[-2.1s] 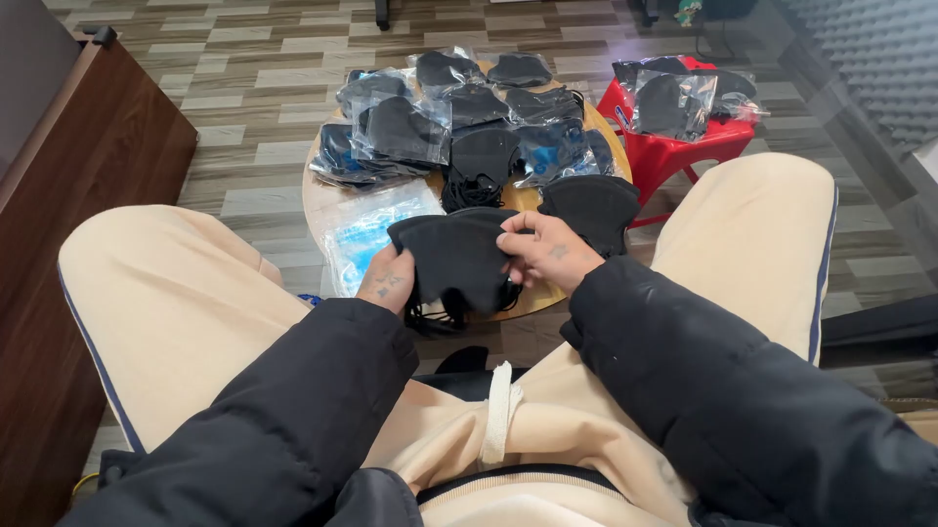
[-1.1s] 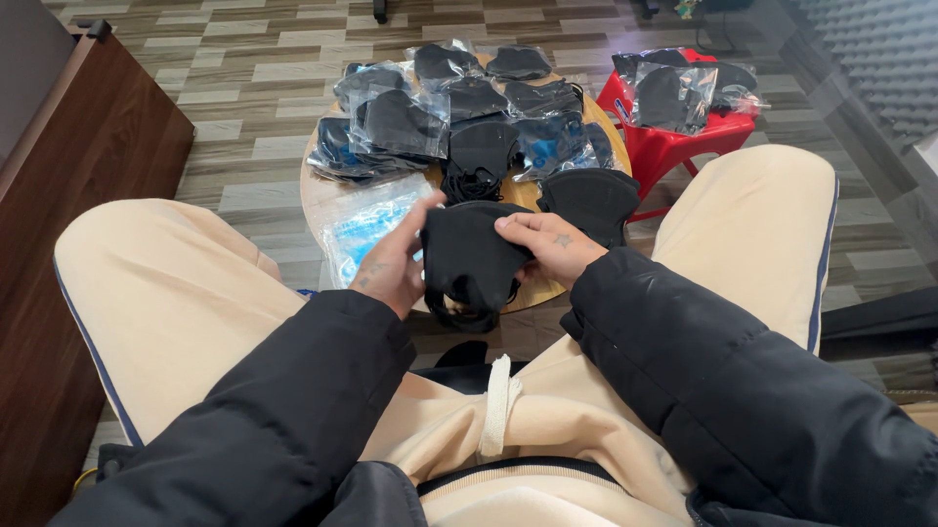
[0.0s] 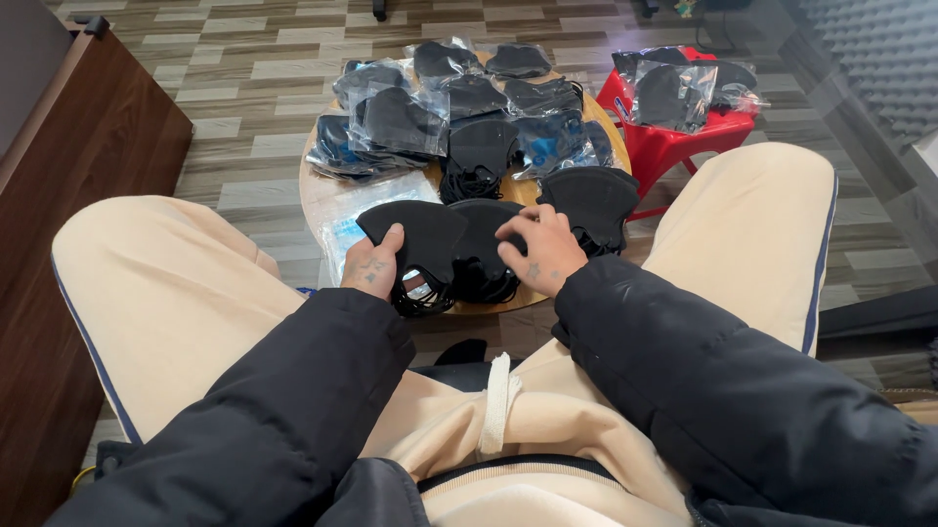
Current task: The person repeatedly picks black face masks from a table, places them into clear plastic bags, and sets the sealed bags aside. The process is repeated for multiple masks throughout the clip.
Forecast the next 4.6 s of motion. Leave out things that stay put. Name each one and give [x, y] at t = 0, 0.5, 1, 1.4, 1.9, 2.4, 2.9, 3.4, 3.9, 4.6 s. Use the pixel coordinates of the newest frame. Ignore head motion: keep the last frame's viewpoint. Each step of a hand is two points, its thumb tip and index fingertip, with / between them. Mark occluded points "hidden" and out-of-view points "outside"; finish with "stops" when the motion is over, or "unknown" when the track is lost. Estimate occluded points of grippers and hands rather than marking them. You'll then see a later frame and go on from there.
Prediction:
stack of black face masks: [418, 244] [419, 246] [422, 249] [420, 248] [416, 243] [453, 253] [464, 256] [469, 253] [456, 258] [430, 254]
black face mask: [487, 237] [487, 237] [489, 235] [495, 224] [496, 248] [463, 249] [466, 252] [470, 250] hidden hidden
left hand: [409, 222]/[392, 233] [400, 227]/[379, 237] [406, 230]/[383, 237] [408, 229]/[387, 238] [400, 228]/[381, 237] [467, 224]/[453, 232] [457, 201]/[450, 222] [410, 199]/[439, 195] [450, 226]/[447, 240] [424, 226]/[401, 236]
right hand: [506, 245]/[503, 238] [508, 266]/[506, 248] [527, 235]/[530, 221] [534, 213]/[539, 207] [516, 217]/[514, 210] [493, 229]/[502, 228] [490, 216]/[486, 231] [488, 215]/[483, 241] [486, 214]/[480, 232] [502, 263]/[501, 251]

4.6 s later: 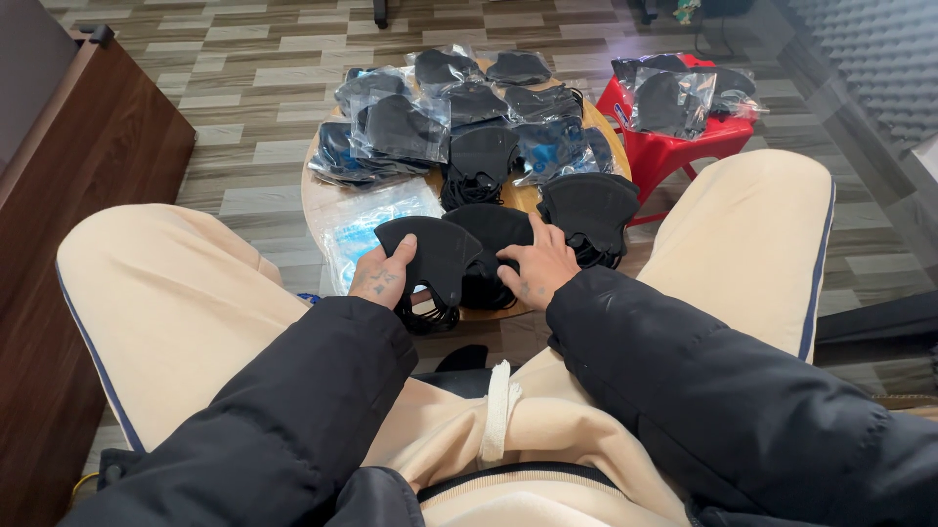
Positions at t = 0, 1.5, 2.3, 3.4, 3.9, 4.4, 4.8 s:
stack of black face masks: [431, 259] [460, 264] [467, 253] [447, 260] [416, 254] stops
black face mask: [491, 239] [469, 259] [469, 250] hidden hidden hidden hidden
black face mask: hidden hidden hidden hidden [486, 240] [486, 236] [509, 227]
left hand: [425, 231]/[402, 241] [461, 234]/[450, 238] [409, 197]/[439, 189] [440, 231]/[427, 240] [414, 231]/[391, 237] [415, 230]/[391, 234] [399, 231]/[379, 236]
right hand: [502, 268]/[502, 256] [490, 237]/[495, 231] [492, 220]/[484, 239] [494, 225]/[488, 235] [499, 271]/[495, 259] [518, 243]/[521, 236] [548, 207]/[544, 201]

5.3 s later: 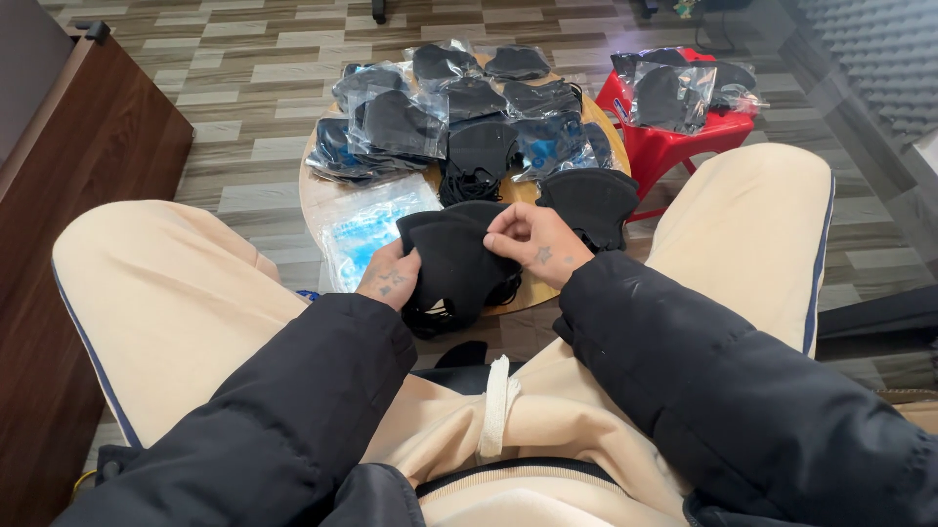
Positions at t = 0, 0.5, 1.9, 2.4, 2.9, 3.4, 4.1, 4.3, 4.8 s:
stack of black face masks: [443, 262] [464, 261] [465, 266] [419, 247] [420, 247] [422, 247] [412, 245] [415, 246] [446, 258]
black face mask: hidden hidden hidden [489, 237] [489, 237] [500, 223] [521, 234] [455, 256] [455, 257]
left hand: [432, 232]/[422, 232] [439, 196]/[445, 231] [467, 223]/[457, 243] [403, 222]/[386, 237] [409, 221]/[394, 233] [420, 218]/[396, 233] [409, 218]/[385, 232] [417, 221]/[402, 228] [442, 222]/[425, 223]
right hand: [486, 240]/[487, 233] [494, 232]/[503, 231] [477, 218]/[478, 241] [489, 267]/[490, 257] [499, 267]/[504, 252] [533, 225]/[536, 208] [551, 200]/[547, 201] [493, 236]/[483, 233] [494, 239]/[493, 241]

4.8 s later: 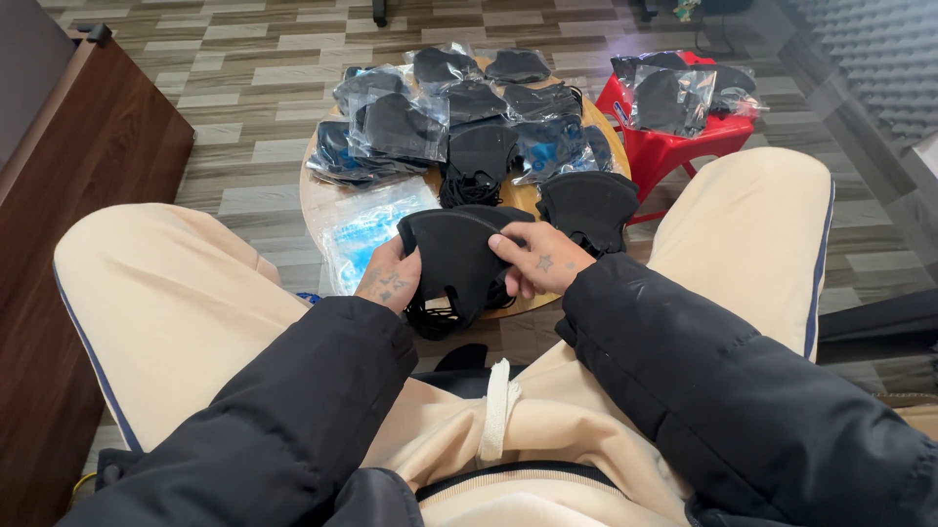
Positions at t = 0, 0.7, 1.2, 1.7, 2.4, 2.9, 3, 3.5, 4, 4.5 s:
stack of black face masks: [447, 261] [472, 256] [472, 257] [468, 252] [430, 253] [423, 252] [423, 252] [418, 249] [430, 257] [464, 264]
black face mask: hidden hidden hidden hidden [489, 239] [489, 239] [489, 239] [502, 224] [465, 258] [471, 260]
left hand: [443, 224]/[426, 225] [416, 200]/[438, 193] [417, 202]/[445, 196] [409, 194]/[442, 189] [413, 235]/[400, 238] [417, 233]/[392, 236] [412, 233]/[388, 236] [418, 228]/[390, 233] [423, 234]/[413, 239] [460, 232]/[451, 241]
right hand: [495, 241]/[494, 243] [493, 217]/[489, 242] [488, 216]/[474, 237] [487, 213]/[474, 231] [490, 230]/[489, 238] [491, 268]/[496, 257] [492, 267]/[500, 254] [531, 220]/[534, 190] [491, 234]/[481, 225] [490, 236]/[496, 229]

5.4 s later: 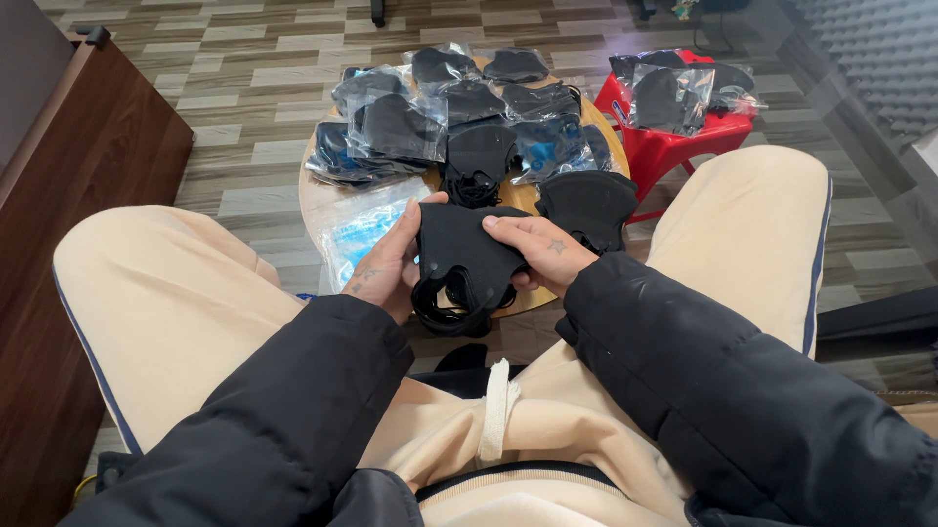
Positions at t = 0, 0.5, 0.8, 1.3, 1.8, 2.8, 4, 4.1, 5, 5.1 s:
stack of black face masks: [467, 258] [478, 270] [477, 238] [492, 229] [490, 231] [490, 233] [489, 233] [489, 234] [481, 255] [481, 260]
clear plastic bag: hidden hidden hidden [382, 237] [382, 237] [379, 232] [385, 225] [385, 220] [414, 222] [410, 228]
left hand: [413, 203]/[442, 194] [462, 248]/[459, 248] [449, 237]/[446, 238] [370, 249]/[352, 257] [359, 273]/[353, 264] [351, 243]/[336, 241] [356, 230]/[347, 234] [357, 219]/[347, 220] [405, 192]/[416, 205] [411, 202]/[416, 211]
right hand: [484, 223]/[481, 250] [480, 229]/[484, 242] [472, 221]/[480, 222] [499, 214]/[502, 213] [497, 219]/[500, 214] [497, 220]/[500, 216] [496, 222]/[501, 217] [495, 221]/[500, 217] [484, 240]/[484, 228] [482, 248]/[480, 235]

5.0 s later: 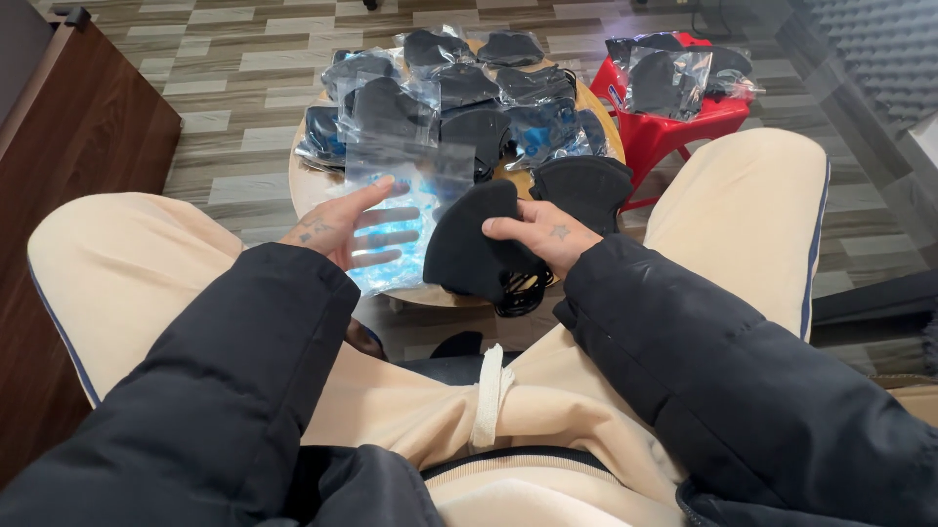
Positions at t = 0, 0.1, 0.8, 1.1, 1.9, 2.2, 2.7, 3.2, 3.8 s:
stack of black face masks: [475, 243] [475, 248] [521, 160] [522, 200] [499, 211] [497, 192] [492, 189] [435, 136] [493, 112]
clear plastic bag: [406, 209] [402, 216] [462, 223] [479, 218] [498, 210] [493, 188] [490, 185] [430, 130] [487, 106]
left hand: [395, 178]/[408, 192] [402, 188]/[408, 198] [459, 221]/[450, 208] [475, 226]/[459, 201] [464, 147]/[422, 103] [475, 204]/[466, 193] [489, 198]/[471, 192] [445, 147]/[428, 148] [463, 150]/[461, 146]
right hand: [478, 228]/[478, 216] [475, 236]/[474, 223] [514, 156]/[511, 142] [505, 204]/[507, 194] [530, 218]/[535, 216] [512, 193]/[528, 164] [499, 176]/[500, 184] [492, 180]/[482, 201] [545, 150]/[538, 172]

